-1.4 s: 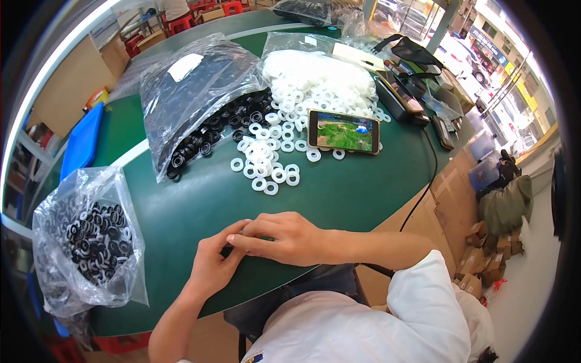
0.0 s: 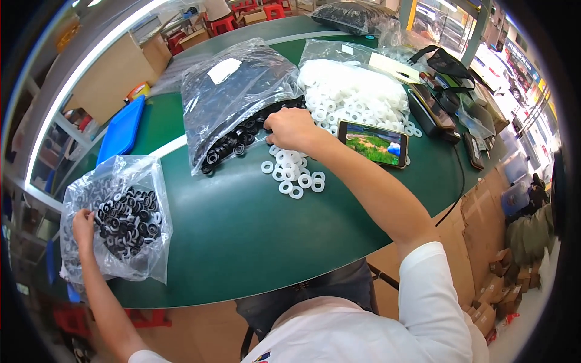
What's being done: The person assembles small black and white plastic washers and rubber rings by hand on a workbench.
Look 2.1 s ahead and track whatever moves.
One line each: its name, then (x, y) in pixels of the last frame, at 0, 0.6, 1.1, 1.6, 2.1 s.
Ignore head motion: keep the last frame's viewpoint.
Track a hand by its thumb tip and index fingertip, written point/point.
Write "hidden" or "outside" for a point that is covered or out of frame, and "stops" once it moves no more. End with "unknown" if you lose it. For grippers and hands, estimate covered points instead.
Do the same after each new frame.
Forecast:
black plastic rings: hidden (316, 202) (335, 224) (336, 223) (323, 225)
white plastic washer: hidden hidden hidden (247, 178) (281, 231)
left hand: (92, 212)/(88, 212) (270, 177)/(273, 152) (251, 186)/(261, 173) (236, 181)/(248, 158) (280, 242)/(292, 218)
right hand: (268, 139)/(271, 131) (325, 216)/(310, 212) (326, 236)/(323, 216) (336, 233)/(331, 217) (320, 236)/(320, 217)

